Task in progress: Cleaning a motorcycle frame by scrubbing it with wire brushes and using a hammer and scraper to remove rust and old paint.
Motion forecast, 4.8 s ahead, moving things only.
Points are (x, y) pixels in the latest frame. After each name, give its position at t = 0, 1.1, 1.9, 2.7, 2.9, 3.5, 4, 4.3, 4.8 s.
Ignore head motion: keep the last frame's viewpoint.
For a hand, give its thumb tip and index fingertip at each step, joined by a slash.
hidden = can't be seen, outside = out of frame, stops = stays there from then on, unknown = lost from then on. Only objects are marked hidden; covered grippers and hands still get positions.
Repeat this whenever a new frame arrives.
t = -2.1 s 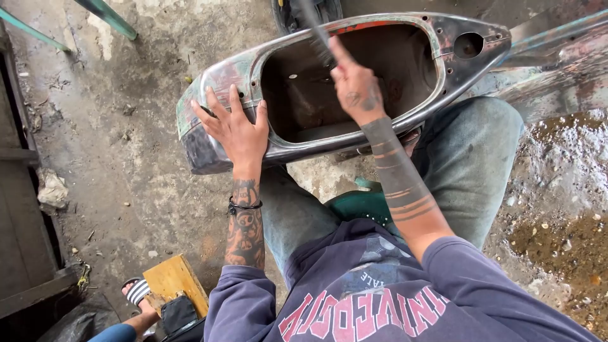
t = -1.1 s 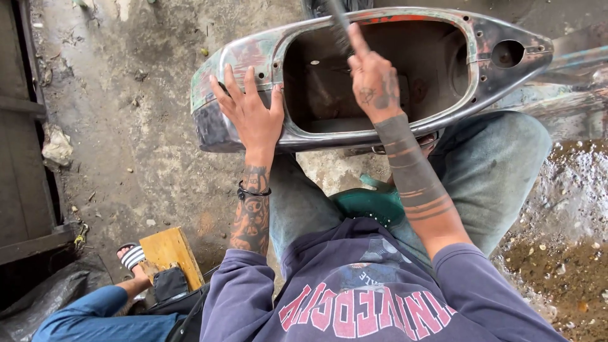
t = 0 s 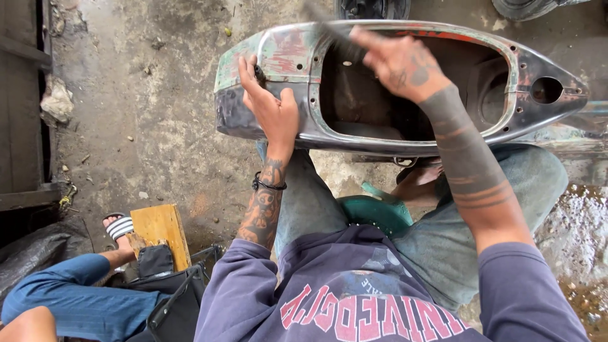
wire brush with red grip: (346, 40) (466, 137) (341, 55) (485, 43) (394, 21) (302, 23) (290, 61) (446, 27) (335, 41)
left hand: (280, 94)/(243, 59) (274, 90)/(245, 62) (265, 86)/(245, 61) (290, 83)/(278, 65) (280, 84)/(255, 60) (269, 89)/(238, 70) (272, 89)/(240, 68) (277, 87)/(246, 65) (278, 89)/(249, 66)
right hand: (370, 58)/(350, 31) (498, 153)/(467, 129) (362, 85)/(348, 50) (478, 72)/(502, 37) (397, 64)/(401, 22) (326, 47)/(304, 15) (317, 77)/(294, 50) (442, 57)/(458, 16) (347, 68)/(340, 27)

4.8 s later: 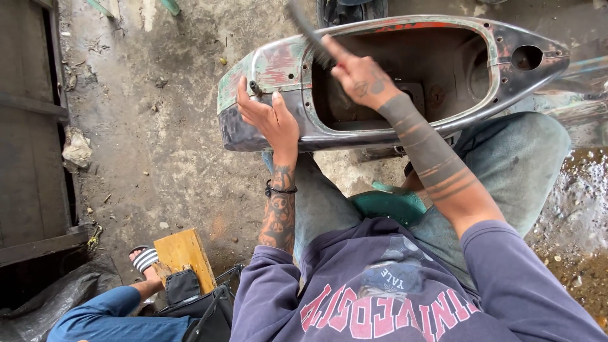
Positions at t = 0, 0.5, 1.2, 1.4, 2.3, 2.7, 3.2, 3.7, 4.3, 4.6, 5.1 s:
wire brush with red grip: (321, 48) (393, 128) (602, 72) outside (603, 6) outside (603, 58) (581, 56) (535, 64) (532, 76) (562, 61)
left hand: (275, 97)/(247, 80) (275, 95)/(247, 80) (290, 93)/(285, 80) (292, 96)/(288, 84) (348, 121)/(346, 118) (408, 60)/(405, 48) (437, 19)/(419, 20) (436, 21)/(416, 18) (432, 24)/(416, 18) (428, 28)/(415, 19) (427, 29)/(416, 18)
right hand: (336, 70)/(324, 34) (423, 155)/(400, 126) (600, 100)/outside outside (599, 40)/(606, 32) outside outside outside (578, 29)/(580, 58) (584, 34)/(578, 65) (599, 32)/(586, 60)

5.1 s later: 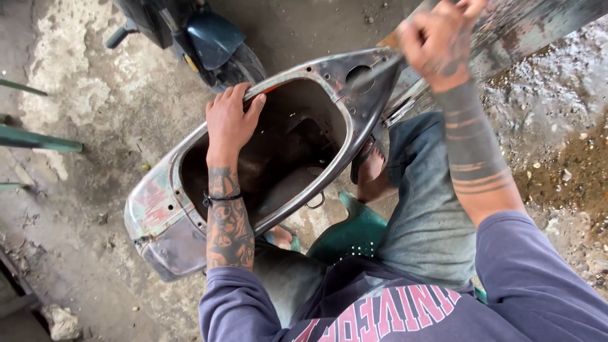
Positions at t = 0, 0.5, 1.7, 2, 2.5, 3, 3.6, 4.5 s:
wire brush with red grip: (391, 63) (364, 96) (384, 64) (392, 53) (363, 96) (386, 59) (367, 95) (379, 73)
right hand: (402, 26)/(410, 52) (381, 41)/(391, 64) (397, 28)/(404, 49) (405, 18)/(411, 47) (383, 43)/(390, 64) (400, 20)/(411, 43) (392, 41)/(396, 61) (397, 27)/(410, 58)

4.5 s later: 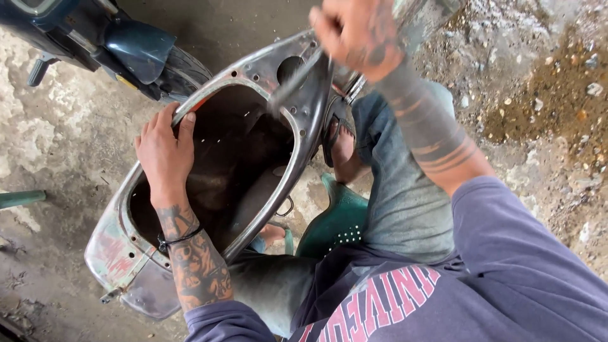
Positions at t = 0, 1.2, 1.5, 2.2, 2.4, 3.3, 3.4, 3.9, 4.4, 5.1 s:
wire brush with red grip: (310, 65) (308, 66) (304, 84) (321, 63) (329, 52) (338, 29) (330, 49) (329, 60) (332, 44) (334, 51)
right hand: (314, 8)/(338, 40) (314, 9)/(338, 34) (301, 32)/(328, 44) (320, 15)/(345, 40) (323, 11)/(352, 29) outside/(362, 6) (334, 2)/(353, 22) (322, 11)/(344, 32) outside/(358, 17) (338, 1)/(359, 22)

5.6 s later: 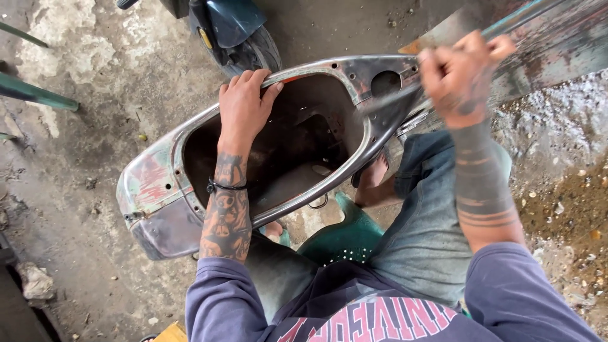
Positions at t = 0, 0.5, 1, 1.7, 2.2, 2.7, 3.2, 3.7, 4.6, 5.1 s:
wire brush with red grip: (407, 93) (429, 70) (395, 104) (396, 103) (430, 64) (406, 93) (424, 73) (422, 76) (428, 69) (412, 82)
right hand: (429, 47)/(437, 74) (449, 29)/(459, 56) (415, 56)/(428, 81) (405, 61)/(420, 87) (447, 30)/(454, 61) (429, 50)/(434, 77) (449, 37)/(449, 66) (446, 39)/(453, 67) (445, 29)/(450, 59) (428, 46)/(435, 65)

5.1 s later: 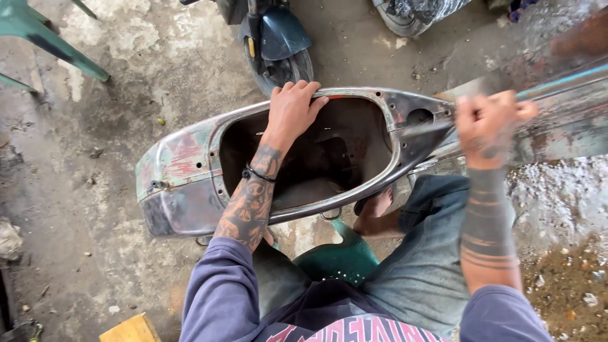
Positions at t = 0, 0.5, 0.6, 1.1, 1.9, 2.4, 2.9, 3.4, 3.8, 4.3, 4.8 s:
wire brush with red grip: (443, 125) (449, 122) (468, 114) (432, 136) (453, 118) (444, 125) (439, 128) (452, 121) (439, 130) (448, 123) (453, 121)
right hand: (465, 98)/(466, 116) (473, 94)/(471, 117) (487, 88)/(488, 116) (452, 105)/(454, 130) (475, 89)/(475, 113) (469, 96)/(467, 120) (463, 97)/(465, 119) (473, 93)/(477, 120) (466, 100)/(465, 125) (473, 93)/(469, 118) (476, 95)/(479, 120)

